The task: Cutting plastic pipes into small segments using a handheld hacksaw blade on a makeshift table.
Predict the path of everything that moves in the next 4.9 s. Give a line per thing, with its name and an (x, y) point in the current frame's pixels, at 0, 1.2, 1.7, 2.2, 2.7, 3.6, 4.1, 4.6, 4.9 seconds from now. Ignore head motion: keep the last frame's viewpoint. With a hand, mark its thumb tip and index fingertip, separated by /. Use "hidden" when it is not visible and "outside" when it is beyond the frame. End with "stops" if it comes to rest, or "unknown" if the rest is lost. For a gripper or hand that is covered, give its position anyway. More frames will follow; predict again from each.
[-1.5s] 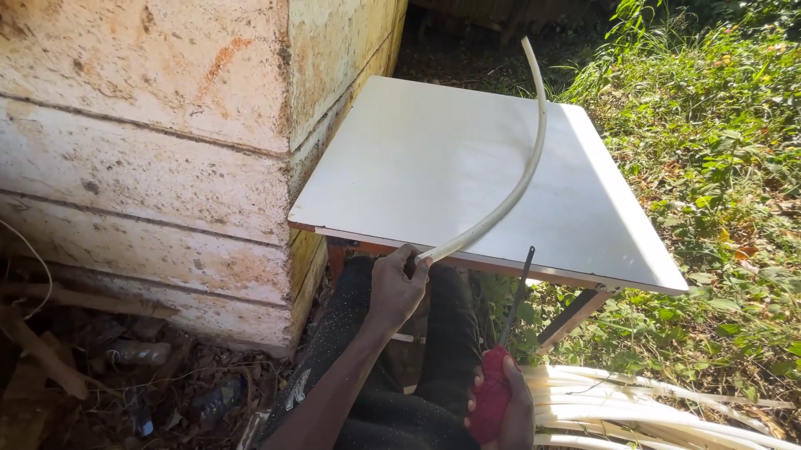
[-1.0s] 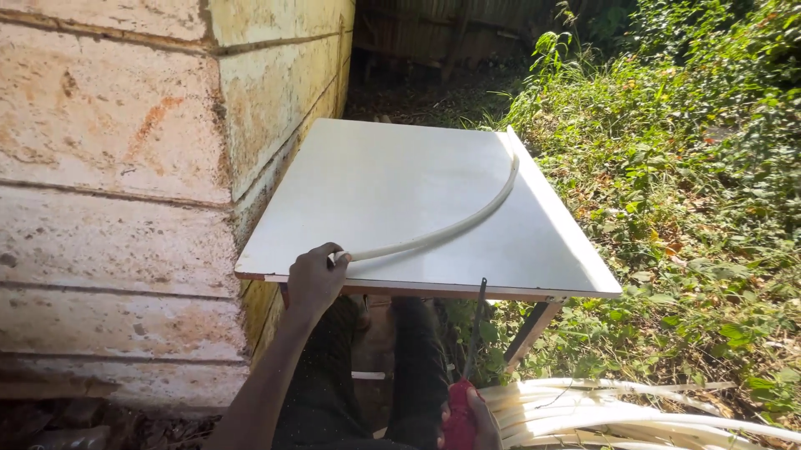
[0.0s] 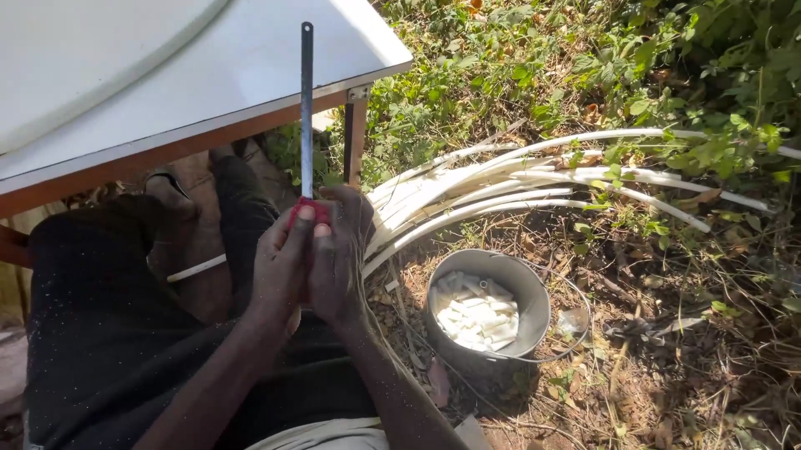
long curved white plastic pipe: (131, 65) (131, 65) (131, 65) (131, 65) (131, 65) (131, 65) (131, 65) (149, 6) (151, 9)
hacksaw blade with red cloth handle: (307, 181) (267, 200) (188, 183) (113, 176) (88, 206) (184, 205) (235, 210) (234, 218) (226, 222)
short white pipe segment: hidden (454, 286) (192, 205) (134, 203) (116, 219) (202, 210) outside outside outside
left hand: (310, 202)/(328, 221) (276, 233)/(281, 227) (188, 228)/(211, 204) (149, 221)/(172, 219) (145, 225)/(163, 200) (153, 225)/(199, 220) outside outside outside
right hand: (324, 227)/(306, 209) (457, 294)/(464, 282) (225, 222)/(216, 213) (169, 250)/(165, 215) (151, 263)/(157, 224) (206, 235)/(191, 230) (257, 240)/(244, 254) (253, 246)/(242, 260) (244, 254)/(228, 249)

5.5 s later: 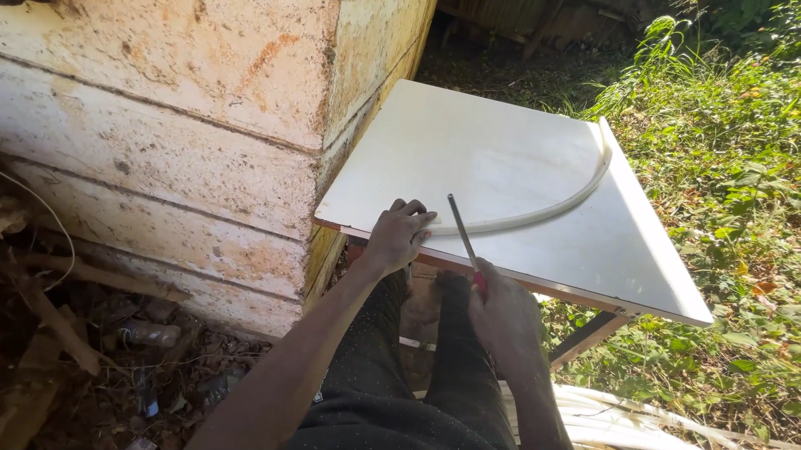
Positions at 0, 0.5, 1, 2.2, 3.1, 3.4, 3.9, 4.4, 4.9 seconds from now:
hacksaw blade with red cloth handle: (473, 260) (453, 257) (451, 256) (446, 246) (443, 242) (445, 241) (444, 240) (446, 248) (450, 251)
short white pipe segment: hidden hidden hidden hidden hidden (403, 221) (411, 224) (418, 227) (421, 228)
left hand: (429, 232)/(437, 219) (427, 238)/(431, 221) (434, 235)/(434, 223) (434, 235)/(433, 223) (430, 238)/(428, 218) (407, 233)/(423, 221) (429, 238)/(432, 227) (429, 238)/(431, 234) (433, 240)/(434, 235)
right hand: (477, 288)/(480, 262) (460, 288)/(460, 264) (457, 287)/(455, 259) (450, 282)/(450, 253) (444, 274)/(448, 249) (447, 274)/(449, 247) (445, 278)/(449, 250) (446, 279)/(456, 267) (453, 283)/(462, 276)

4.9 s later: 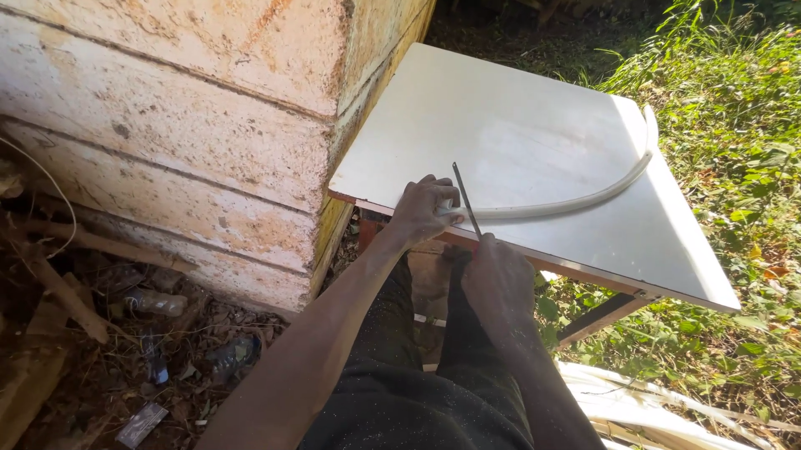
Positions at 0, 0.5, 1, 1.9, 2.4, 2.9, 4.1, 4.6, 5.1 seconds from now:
long curved white plastic pipe: (588, 201) (587, 202) (586, 205) (592, 206) (598, 208) (594, 206) (610, 214) (601, 207) (601, 204)
hacksaw blade with red cloth handle: (477, 230) (463, 209) (473, 224) (472, 230) (469, 210) (469, 213) (467, 210) (468, 214) (474, 227)
right hand: (480, 264)/(488, 257) (464, 240)/(474, 232) (469, 256)/(479, 251) (466, 265)/(479, 259) (460, 239)/(476, 232) (463, 246)/(473, 239) (462, 240)/(470, 233) (462, 249)/(471, 240) (467, 257)/(478, 254)

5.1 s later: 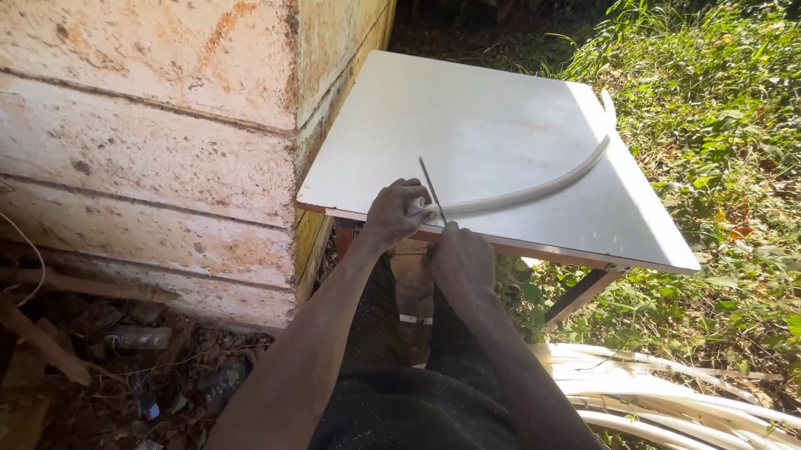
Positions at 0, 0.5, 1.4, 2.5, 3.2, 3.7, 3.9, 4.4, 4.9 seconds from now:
long curved white plastic pipe: (554, 185) (558, 182) (584, 190) (641, 237) (641, 237) (568, 189) (573, 183) (554, 168) (568, 179)
hacksaw blade with red cloth handle: (444, 221) (453, 241) (462, 245) (456, 244) (452, 197) (458, 243) (453, 239) (449, 238) (445, 241)
left hand: (429, 214)/(433, 207) (435, 211)/(430, 206) (441, 213)/(438, 207) outside/(734, 449) (545, 247)/(563, 226) (423, 219)/(426, 201) (429, 207)/(425, 199) stops
right hand: (441, 251)/(451, 246) (457, 274)/(462, 270) (466, 279)/(471, 275) (571, 366)/(573, 363) (464, 275)/(464, 280) (455, 282)/(468, 271) (449, 282)/(463, 272) (446, 282)/(462, 267) (440, 282)/(455, 270)

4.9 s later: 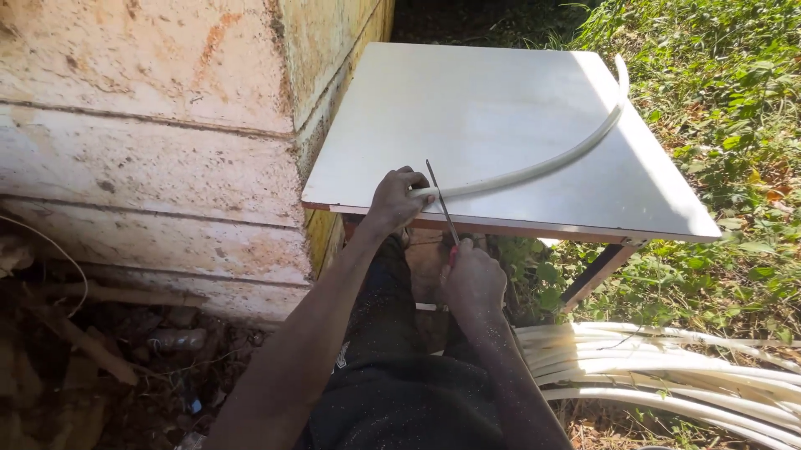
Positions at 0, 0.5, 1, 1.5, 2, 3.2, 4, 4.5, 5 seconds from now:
long curved white plastic pipe: (569, 155) (572, 154) (559, 151) (565, 152) (579, 157) (568, 160) (551, 152) (551, 146) (563, 154)
hacksaw blade with red cloth handle: (452, 228) (453, 228) (449, 224) (457, 224) (447, 201) (453, 228) (441, 218) stops
left hand: (435, 198)/(430, 192) (433, 198)/(431, 192) (429, 195)/(430, 193) (432, 193)/(433, 188) (435, 192)/(434, 191) (436, 194)/(434, 195) (422, 194)/(423, 196) (422, 187)/(422, 191) (427, 189)/(428, 188)
right hand: (450, 268)/(465, 255) (451, 267)/(465, 257) (448, 266)/(459, 261) (464, 261)/(470, 256) (449, 231)/(458, 227) (458, 263)/(471, 252) (448, 260)/(458, 249) (444, 252)/(452, 243) (447, 251)/(457, 247)

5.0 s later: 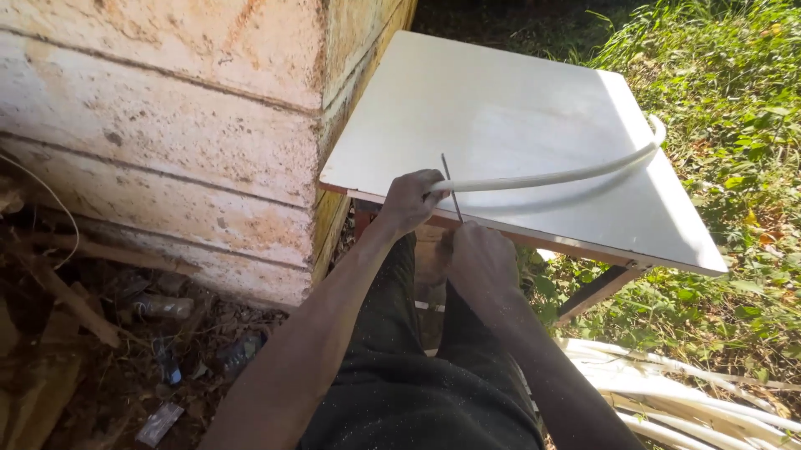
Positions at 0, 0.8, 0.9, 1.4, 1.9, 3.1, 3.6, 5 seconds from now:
long curved white plastic pipe: (588, 172) (577, 171) (577, 172) (569, 166) (574, 161) (587, 171) stops
hacksaw blade with red cloth handle: (459, 217) (455, 210) (445, 195) (448, 214) (456, 210) (517, 206) (519, 201) (522, 210)
short white pipe segment: hidden hidden hidden hidden hidden (462, 235) (468, 247) (460, 268)
left hand: (445, 190)/(446, 189) (440, 191)/(440, 192) (438, 194)/(438, 194) (435, 185)/(434, 181) (441, 185)/(439, 184) (468, 232)/(462, 210) (464, 220)/(481, 232) (473, 258)/(473, 241)
right hand: (460, 254)/(469, 251) (454, 242)/(467, 238) (445, 229)/(456, 221) (450, 249)/(460, 248) (459, 247)/(465, 248) (497, 242)/(495, 229) (497, 243)/(492, 228) (481, 254)/(488, 240)

